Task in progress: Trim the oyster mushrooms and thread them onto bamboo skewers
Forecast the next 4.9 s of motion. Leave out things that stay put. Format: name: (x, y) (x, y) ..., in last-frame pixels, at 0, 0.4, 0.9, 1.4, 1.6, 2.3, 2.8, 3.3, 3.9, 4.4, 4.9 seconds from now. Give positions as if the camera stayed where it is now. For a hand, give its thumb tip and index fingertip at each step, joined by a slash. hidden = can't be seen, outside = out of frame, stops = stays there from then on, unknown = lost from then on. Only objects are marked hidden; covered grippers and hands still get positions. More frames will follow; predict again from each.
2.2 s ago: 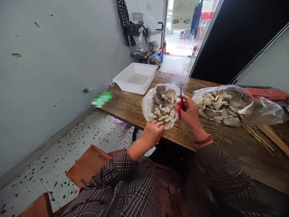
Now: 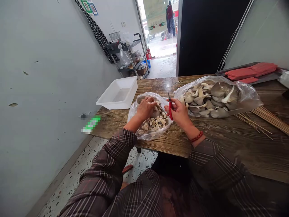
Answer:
red-handled scissors: (170, 107) (164, 111) (160, 119) (159, 123) (159, 123) (162, 113) (161, 114) (169, 109) (166, 109) (233, 83) (219, 86)
large oyster mushroom with pale stem: (154, 110) (147, 111) (147, 123) (148, 127) (147, 127) (156, 118) (155, 117) (152, 116) (159, 114) (183, 95) (187, 97)
left hand: (154, 107)/(157, 107) (147, 105)/(147, 105) (148, 115)/(148, 116) (151, 118)/(150, 120) (151, 119)/(149, 120) (158, 119)/(156, 112) (158, 118)/(154, 109) (155, 118)/(153, 110) (163, 111)/(162, 108) (186, 93)/(183, 90) unknown
right hand: (163, 106)/(166, 102) (159, 115)/(159, 108) (156, 124)/(155, 118) (155, 128)/(157, 127) (155, 128)/(160, 129) (159, 118)/(158, 110) (160, 118)/(158, 109) (162, 113)/(164, 105) (159, 114)/(160, 105) (219, 84)/(230, 76) (209, 86)/(215, 78)

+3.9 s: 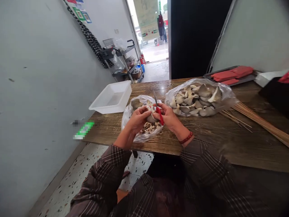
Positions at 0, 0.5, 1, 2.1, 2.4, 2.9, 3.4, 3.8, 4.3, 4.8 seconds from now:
red-handled scissors: (158, 110) (215, 84) (204, 87) (166, 106) (163, 111) (157, 117) (155, 121) (165, 110) (165, 109) (160, 114)
large oyster mushroom with pale stem: (151, 115) (174, 96) (177, 98) hidden hidden hidden hidden hidden hidden hidden
small dark oyster mushroom: hidden hidden hidden (142, 106) (138, 111) (143, 115) (142, 119) (137, 114) (145, 108) (138, 114)
left hand: (155, 112)/(154, 109) (176, 94)/(173, 91) unknown
right hand: (151, 115)/(153, 106) (203, 85)/(212, 78) (195, 87)/(200, 80) (160, 107)/(161, 104) (156, 114)/(157, 108) (153, 122)/(153, 115) (151, 124)/(154, 125) (157, 110)/(158, 110) (158, 108)/(159, 107) (155, 116)/(155, 114)

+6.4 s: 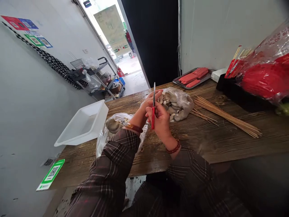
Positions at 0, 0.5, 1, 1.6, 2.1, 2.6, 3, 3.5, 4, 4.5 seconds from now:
red-handled scissors: (154, 108) (153, 111) (144, 120) (143, 121) (144, 122) (137, 132) (141, 128) (133, 141) (133, 145) (132, 147)
round grey oyster mushroom: hidden (127, 135) (127, 135) (127, 135) (125, 133) (113, 143) (111, 142) (105, 148) (108, 153) (109, 155)
left hand: (160, 94)/(161, 91) (119, 118)/(122, 119) (130, 126)/(130, 127) (128, 125)/(130, 126) (128, 127)/(129, 128) (117, 143)/(116, 141) (118, 142)/(116, 140) (114, 143)/(111, 143) (117, 146)/(115, 147) (119, 149)/(116, 150)
right hand: (145, 110)/(144, 103) (144, 111)/(145, 108) (137, 124)/(139, 118) (136, 125)/(138, 119) (136, 124)/(138, 118) (130, 137)/(130, 129) (135, 133)/(137, 125) (134, 146)/(131, 139) (131, 151)/(129, 144) (131, 154)/(135, 152)

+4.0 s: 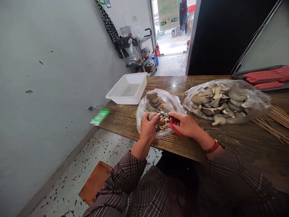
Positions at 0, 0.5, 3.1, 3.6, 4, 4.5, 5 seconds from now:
red-handled scissors: (170, 121) (168, 122) (213, 92) (233, 91) (194, 106) (182, 110) (184, 109)
left hand: (161, 115)/(156, 115) (160, 118)/(155, 118) (230, 93)/(232, 97) (184, 102)/(189, 97) (149, 102)/(150, 100) (161, 107)/(159, 107) (161, 109)/(161, 107)
right hand: (167, 125)/(166, 118) (166, 127)/(169, 127) (204, 93)/(212, 81) (220, 91)/(220, 83) (185, 105)/(183, 101) (179, 113)/(180, 105) (180, 110)/(183, 103)

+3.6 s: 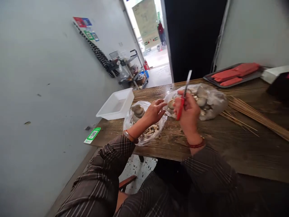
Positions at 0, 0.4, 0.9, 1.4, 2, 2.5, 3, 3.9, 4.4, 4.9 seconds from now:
red-handled scissors: (184, 98) (164, 113) (162, 117) (163, 116) (149, 113) (154, 112) (155, 111) (155, 103) (154, 104) (155, 109)
left hand: (160, 110)/(163, 106) (132, 115)/(134, 114) (145, 118)/(144, 117) (145, 120)/(145, 118) (139, 116)/(138, 112) (143, 118)/(144, 114) (145, 128)/(143, 129) (163, 100)/(161, 100) (150, 100)/(150, 99) (143, 119)/(146, 114)
right hand: (174, 99)/(174, 93) (156, 114)/(157, 110) (159, 120)/(160, 113) (159, 117)/(161, 110) (145, 118)/(148, 108) (149, 117)/(151, 108) (150, 116)/(152, 107) (151, 107)/(153, 95) (152, 107)/(153, 97) (150, 111)/(152, 102)

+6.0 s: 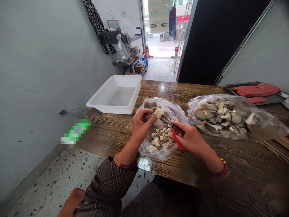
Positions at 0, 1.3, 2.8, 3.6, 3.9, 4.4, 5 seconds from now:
red-handled scissors: (174, 129) (173, 133) (175, 123) (180, 122) (173, 127) (171, 129) (174, 128)
oyster mushroom cluster: hidden (155, 127) (168, 130) (172, 133) (166, 138) stops
right hand: (170, 135)/(168, 124) (169, 138)/(166, 128) (167, 127)/(170, 118) (172, 129)/(174, 118) (169, 133)/(169, 123) (167, 135)/(165, 124) (169, 131)/(168, 124)

